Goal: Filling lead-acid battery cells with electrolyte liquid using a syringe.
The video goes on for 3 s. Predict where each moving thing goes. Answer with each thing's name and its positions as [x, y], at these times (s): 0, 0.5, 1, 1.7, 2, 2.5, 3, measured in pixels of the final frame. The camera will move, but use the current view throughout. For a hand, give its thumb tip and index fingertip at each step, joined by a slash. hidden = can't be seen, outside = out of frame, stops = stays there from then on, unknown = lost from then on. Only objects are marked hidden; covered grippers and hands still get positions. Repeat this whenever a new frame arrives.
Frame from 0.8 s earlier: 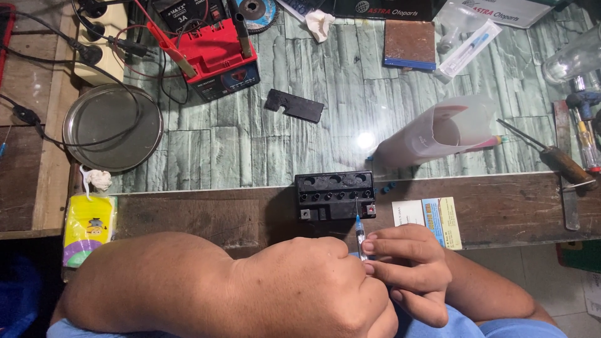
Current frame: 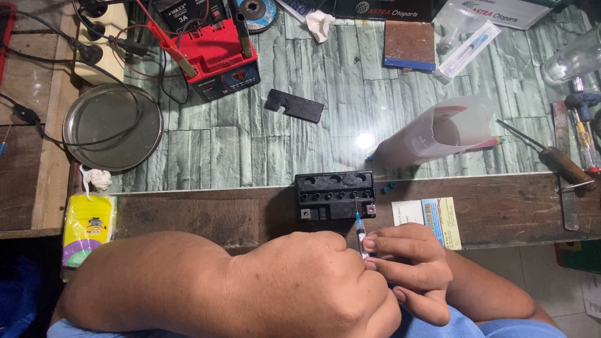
clear syringe with blue needle hub: [362, 243] [554, 162] [528, 123] [521, 115] [501, 104] [465, 99] [457, 95]
left hand: [366, 284]/[354, 308] [347, 170]/[321, 153] [351, 170]/[323, 155] [306, 241]/[320, 172] [325, 240]/[308, 176] [428, 120]/[413, 99] [458, 99]/[478, 74]
right hand: [394, 290]/[401, 294] [580, 170]/outside [547, 122]/[598, 125] [531, 116]/[579, 93] [504, 106]/[550, 70] [459, 115]/[498, 62] [446, 119]/[486, 73]

